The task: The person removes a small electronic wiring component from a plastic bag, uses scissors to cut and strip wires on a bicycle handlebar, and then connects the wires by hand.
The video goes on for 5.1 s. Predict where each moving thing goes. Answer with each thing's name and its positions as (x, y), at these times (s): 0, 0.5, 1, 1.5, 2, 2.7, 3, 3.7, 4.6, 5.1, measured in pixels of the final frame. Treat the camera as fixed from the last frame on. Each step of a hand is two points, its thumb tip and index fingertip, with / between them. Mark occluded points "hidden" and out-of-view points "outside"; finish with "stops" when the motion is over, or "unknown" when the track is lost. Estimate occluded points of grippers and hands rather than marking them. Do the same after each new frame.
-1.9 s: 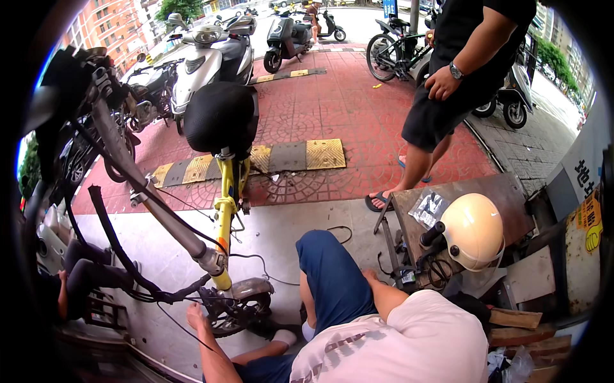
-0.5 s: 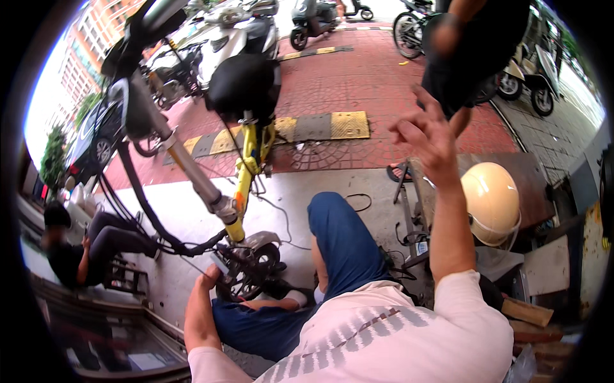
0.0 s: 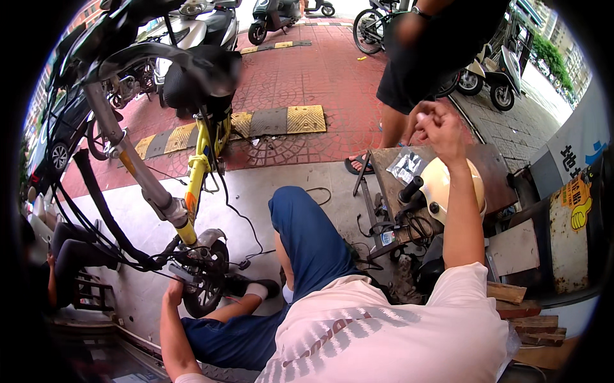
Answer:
clear plastic parts bag: (406, 166) (406, 166) (404, 168) (404, 169) (416, 157) (374, 114) (316, 145) (265, 272) (232, 308) (232, 304)
thin black handlebar cable: (158, 273) (150, 267) (147, 273) (145, 271) (148, 272) (164, 272) stops
left hand: (182, 267)/(193, 271) (173, 267)/(179, 271) (155, 270)/(157, 276) (161, 275)/(164, 281) (163, 279)/(166, 283) (153, 292)/(158, 297) (233, 311)/(241, 294) (257, 255)/(266, 252) (208, 297)/(236, 281) (210, 284)/(232, 279)
right hand: (421, 116)/(421, 108) (408, 166)/(410, 146) (412, 174)/(418, 164) (421, 152)/(420, 149) (432, 141)/(432, 139) (388, 99)/(389, 100) (309, 125)/(309, 129) (293, 128)/(307, 110) (340, 167)/(355, 162) (362, 185)/(365, 178)

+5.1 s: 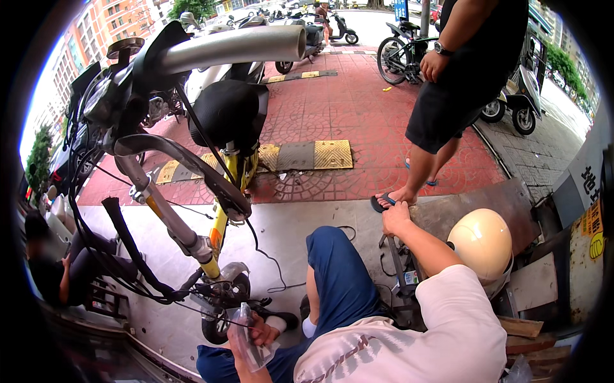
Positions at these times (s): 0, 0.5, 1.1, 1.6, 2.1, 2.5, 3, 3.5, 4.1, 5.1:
clear plastic parts bag: (252, 338) (253, 341) (222, 361) hidden hidden hidden hidden hidden hidden hidden
left hand: (232, 318)/(254, 316) (237, 319)/(255, 320) (201, 336)/(216, 335) outside (285, 335)/(283, 335) (284, 341)/(283, 341) (290, 335)/(288, 338) (286, 341)/(283, 342) (287, 319)/(283, 319) (323, 273)/(322, 279)
right hand: (388, 226)/(392, 218) (391, 219)/(391, 220) (373, 226)/(375, 218) (365, 228)/(379, 220) (383, 218)/(403, 220) (390, 215)/(405, 221) (396, 221)/(401, 225) (392, 216)/(395, 219) (393, 212)/(393, 214) (384, 219)/(385, 222)

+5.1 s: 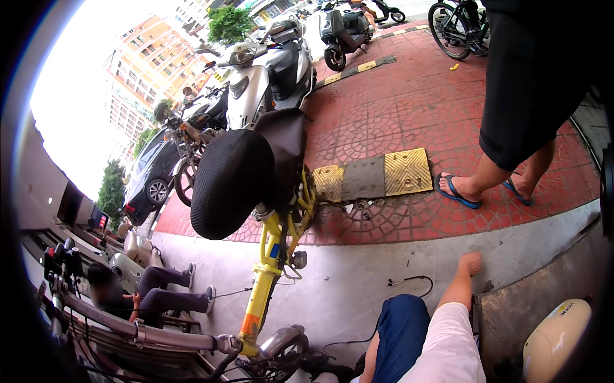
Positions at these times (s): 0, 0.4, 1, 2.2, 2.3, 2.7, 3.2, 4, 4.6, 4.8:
clear plastic parts bag: hidden hidden outside (310, 374) (313, 373) (319, 363) (317, 362) (345, 359) (331, 363) (327, 370)
left hand: (383, 341)/(382, 344) (326, 375)/(334, 379) outside (305, 370)/(311, 364) (308, 364)/(312, 360) (314, 356)/(321, 352) (314, 360)/(317, 353) (336, 346)/(339, 345) (317, 353)/(325, 351) (317, 357)/(324, 356)
right hand: (470, 255)/(471, 257) (425, 229)/(426, 231) (514, 290)/(512, 287) (309, 135)/(308, 93) (311, 144)/(311, 109) (346, 100)/(333, 61) (304, 88)/(313, 46) (327, 223)/(339, 201) (346, 354)/(351, 351) (336, 373)/(343, 368)

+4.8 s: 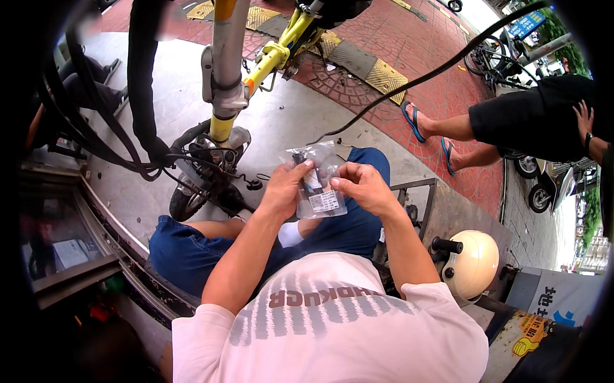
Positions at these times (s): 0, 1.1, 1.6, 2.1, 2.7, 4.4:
clear plastic parts bag: (315, 180) (312, 174) (310, 176) (303, 174) (292, 182) (321, 184)
left hand: (309, 160)/(316, 161) (282, 162)/(296, 164) (291, 159)/(297, 166) (283, 161)/(289, 159) (276, 161)/(291, 162) (299, 186)/(312, 179)
right hand: (333, 181)/(333, 181) (328, 159)/(334, 169) (331, 158)/(329, 167) (334, 178)/(332, 181) (337, 192)/(337, 186) (350, 162)/(352, 171)

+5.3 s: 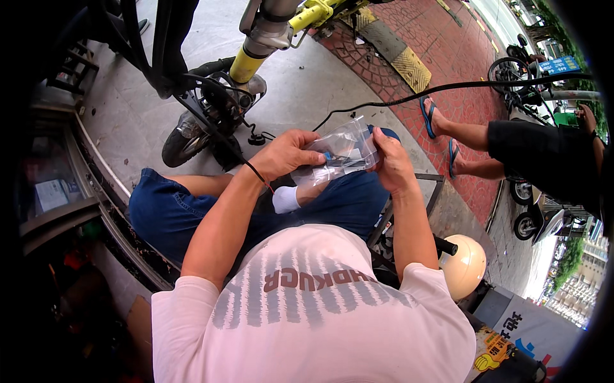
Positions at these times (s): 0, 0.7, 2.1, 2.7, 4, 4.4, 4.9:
clear plastic parts bag: (338, 154) (334, 173) (330, 168) (332, 165) (455, 205) (456, 207) (458, 211)
left hand: (325, 161)/(331, 153) (321, 173)/(322, 171) (330, 141)/(328, 141) (328, 140)/(323, 151) (331, 163)/(330, 163) (332, 207)/(329, 194) (260, 204)/(279, 185)
right hand: (377, 127)/(366, 146) (361, 155)/(363, 163) (346, 176)/(339, 176) (346, 169)/(345, 157) (468, 211)/(466, 206) (468, 229)/(465, 224) (482, 200)/(482, 192)

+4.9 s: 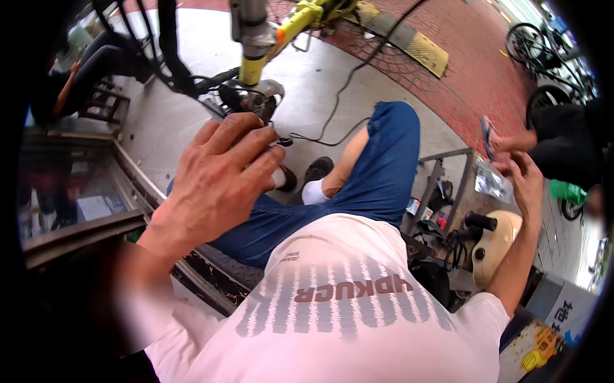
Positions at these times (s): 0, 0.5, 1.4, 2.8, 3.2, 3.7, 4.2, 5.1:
clear plastic parts bag: (493, 180) (493, 180) (488, 174) hidden (501, 202) stops
black scissors: (457, 254) (457, 254) (457, 254) (462, 250) (524, 258) (433, 171) (363, 94) (399, 177)
thin black handlebar cable: hidden hidden hidden hidden hidden hidden (87, 54) outside
left hand: (258, 176)/(270, 156) (284, 163)/(295, 153) (453, 191)/(472, 177) (372, 239)/(386, 224) unknown
right hand: (513, 159)/(512, 151) (516, 181)/(522, 188) (494, 187)/(497, 188) (460, 268)/(472, 261) (509, 265)/(530, 230) (409, 189)/(417, 161) (313, 168)/(292, 82) (371, 272)/(334, 146)

